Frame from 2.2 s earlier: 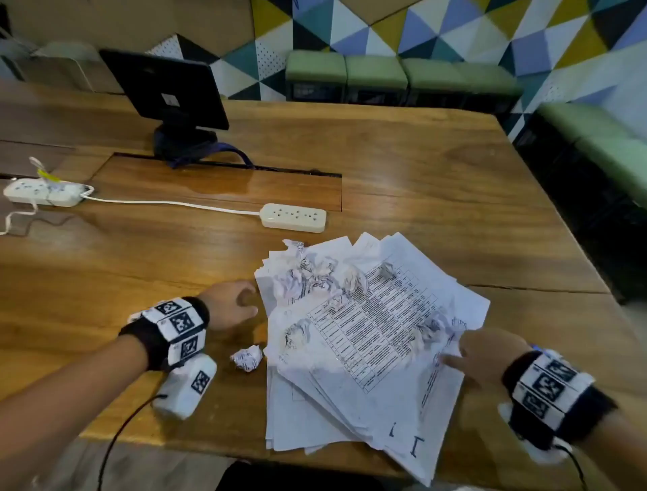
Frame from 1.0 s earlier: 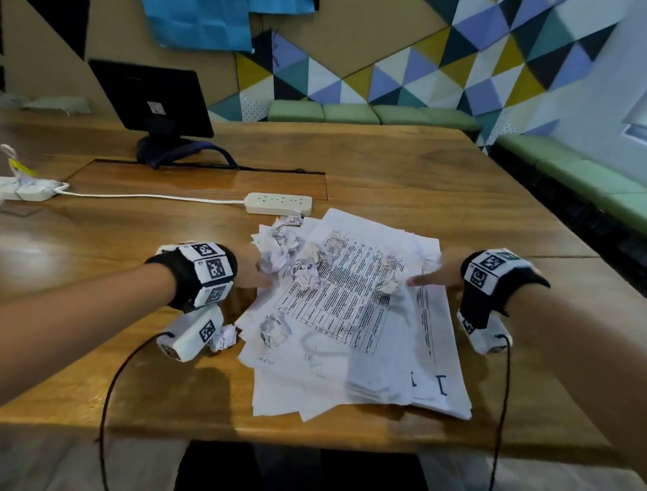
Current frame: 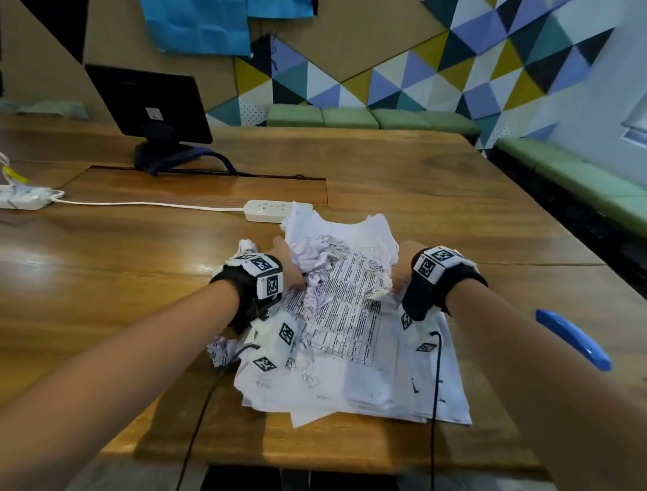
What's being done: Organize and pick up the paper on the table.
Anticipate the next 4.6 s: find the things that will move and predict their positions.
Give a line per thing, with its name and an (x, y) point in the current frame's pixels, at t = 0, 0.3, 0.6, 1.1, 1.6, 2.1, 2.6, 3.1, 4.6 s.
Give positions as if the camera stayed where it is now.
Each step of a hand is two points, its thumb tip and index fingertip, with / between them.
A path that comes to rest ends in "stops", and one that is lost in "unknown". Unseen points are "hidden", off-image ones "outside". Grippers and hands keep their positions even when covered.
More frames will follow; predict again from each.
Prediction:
stack of printed paper sheets: (346, 314) (349, 308) (335, 284) (342, 182) (356, 97) (357, 133) (354, 174) (350, 168) (346, 172)
left hand: (302, 282)/(285, 257) (317, 277)/(296, 240) (305, 253)/(290, 218) (295, 186)/(274, 153) (303, 135)/(270, 91) (315, 145)/(283, 104) (303, 173)/(282, 127) (291, 175)/(269, 144) (285, 218)/(274, 188)
right hand: (389, 289)/(399, 267) (395, 289)/(405, 263) (387, 272)/(406, 265) (390, 191)/(420, 172) (413, 149)/(428, 121) (405, 142)/(424, 114) (401, 165)/(411, 143) (396, 180)/(414, 163) (392, 211)/(393, 190)

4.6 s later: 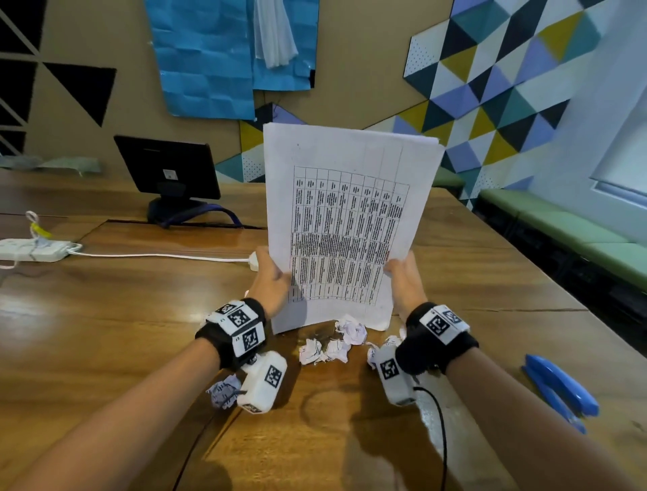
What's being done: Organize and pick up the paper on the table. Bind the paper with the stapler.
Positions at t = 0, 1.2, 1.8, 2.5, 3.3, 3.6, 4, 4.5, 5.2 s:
blue stapler: (560, 390) (560, 390) (560, 390) (560, 390) (554, 392) (534, 364) (463, 293) (385, 68) (305, 35)
left hand: (290, 269)/(281, 243) (287, 202)/(277, 191) (285, 200)/(278, 195) (288, 199)/(281, 186) (292, 195)/(288, 185) (291, 194)/(282, 181) (291, 193)/(281, 176) (290, 192)/(279, 179) (287, 184)/(282, 171)
right hand: (386, 262)/(386, 243) (388, 223)/(396, 202) (384, 235)/(384, 224) (393, 252)/(400, 237) (532, 387)/(557, 374) (503, 350)/(529, 355) (426, 274)/(441, 263) (361, 95)/(366, 117) (294, 64)/(315, 75)

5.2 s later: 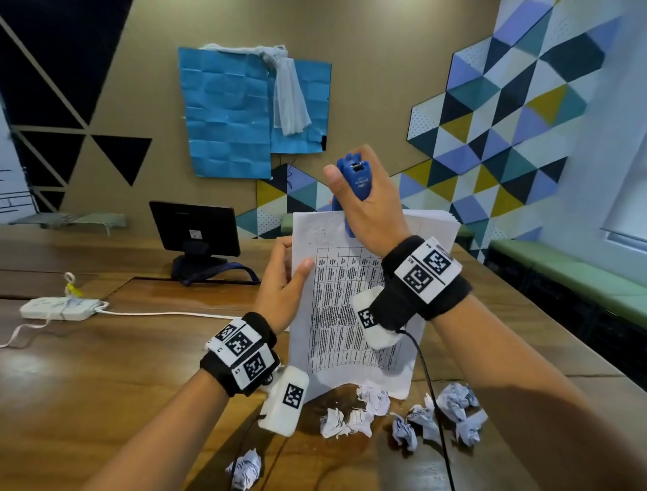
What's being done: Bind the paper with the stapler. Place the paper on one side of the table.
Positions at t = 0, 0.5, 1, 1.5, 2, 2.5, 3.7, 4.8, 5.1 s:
blue stapler: (353, 185) (363, 183) (286, 199) (264, 215) (270, 213) (274, 212) (432, 303) hidden hidden
left hand: (312, 256)/(308, 246) (310, 257)/(306, 245) (310, 260)/(305, 230) (304, 271)/(306, 265) (306, 269)/(310, 273) (307, 266)/(308, 248) (316, 300)/(303, 276) (311, 326)/(308, 315) (316, 296)/(309, 295)
right hand: (323, 165)/(341, 172) (338, 169)/(364, 189) (260, 198)/(282, 200) (256, 222)/(268, 212) (266, 223)/(275, 213) (267, 221)/(281, 212) (412, 302)/(414, 298) (393, 342)/(407, 315) (408, 290)/(393, 290)

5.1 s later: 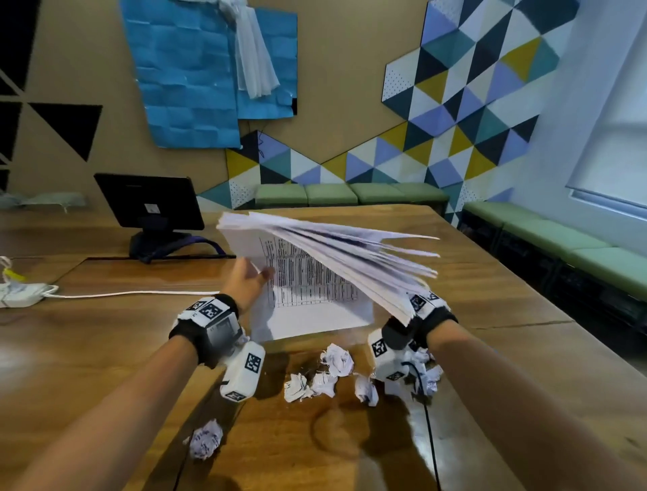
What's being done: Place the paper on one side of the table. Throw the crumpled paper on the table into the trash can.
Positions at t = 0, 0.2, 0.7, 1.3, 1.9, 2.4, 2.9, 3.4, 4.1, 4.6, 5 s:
stack of printed paper sheets: (318, 271) (329, 247) (352, 263) (361, 273) (377, 259) (365, 275) (362, 279) (362, 275) stops
crumpled paper ball: (337, 360) (337, 360) (337, 360) (337, 360) (337, 360) (337, 360) (337, 360) (337, 360) (344, 365) (351, 365) (347, 356)
crumpled paper ball: (420, 353) (420, 353) (420, 353) (420, 353) (420, 353) (420, 353) (420, 353) (420, 353) (411, 360) (407, 364) (405, 355)
crumpled paper ball: hidden hidden hidden hidden (347, 287) (335, 328) (335, 328) (335, 328) (334, 333) hidden hidden
left hand: (274, 265)/(267, 264) (284, 257)/(279, 236) (322, 264)/(308, 256) (337, 295)/(339, 277) (357, 295)/(353, 277) (344, 302)/(345, 304) (341, 312)/(332, 307) (351, 311)/(347, 300) (358, 362)/(345, 322) (359, 388)/(356, 349) (350, 372)/(346, 347)
right hand: (360, 252)/(355, 254) (373, 231)/(371, 249) (401, 277)/(397, 276) (398, 273)/(399, 272) (417, 271)/(417, 272) (403, 270)/(406, 280) (401, 289)/(411, 293) (393, 276)/(403, 282) (420, 412)/(394, 343) (416, 393)/(397, 356) (403, 375)/(395, 345)

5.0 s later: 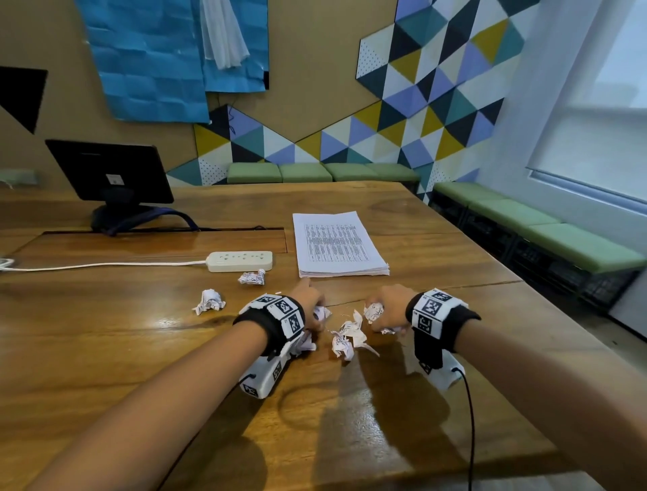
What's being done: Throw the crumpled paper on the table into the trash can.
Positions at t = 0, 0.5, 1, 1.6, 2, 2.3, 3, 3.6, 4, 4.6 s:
crumpled paper ball: (320, 315) (312, 302) (328, 312) (430, 354) outside outside outside outside hidden hidden
crumpled paper ball: (355, 331) (351, 328) (389, 334) (515, 428) outside hidden hidden hidden hidden hidden
crumpled paper ball: (374, 312) (374, 309) (374, 307) (498, 379) outside outside outside hidden hidden hidden
left hand: (323, 328)/(320, 307) (315, 310)/(311, 294) (328, 323)/(337, 305) (443, 376)/(449, 354) outside outside outside outside outside outside
right hand: (372, 327)/(365, 303) (360, 349)/(341, 328) (377, 335)/(368, 313) (499, 416)/(484, 403) outside outside outside outside outside outside

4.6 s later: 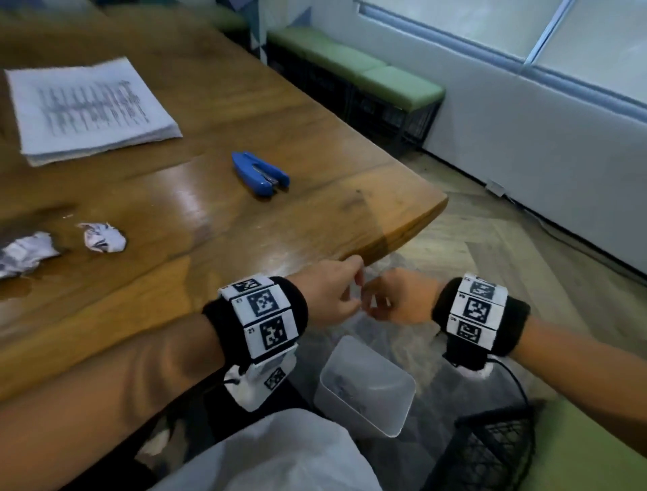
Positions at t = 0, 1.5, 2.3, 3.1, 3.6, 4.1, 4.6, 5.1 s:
crumpled paper ball: hidden hidden hidden (124, 232) (317, 279) (357, 323) (377, 345) hidden
crumpled paper ball: (6, 263) outside hidden hidden hidden hidden hidden hidden
crumpled paper ball: (30, 250) outside (12, 241) (213, 219) (373, 321) hidden hidden hidden
left hand: (365, 298)/(364, 284) outside outside (208, 245)/(208, 208) (347, 296)/(355, 276) (383, 320)/(388, 319) (381, 332)/(377, 338) (367, 335)/(362, 336)
right hand: (369, 311)/(363, 311) outside outside (191, 232)/(201, 224) (364, 343)/(361, 332) (373, 364)/(373, 357) (385, 371)/(386, 362) (390, 367)/(387, 363)

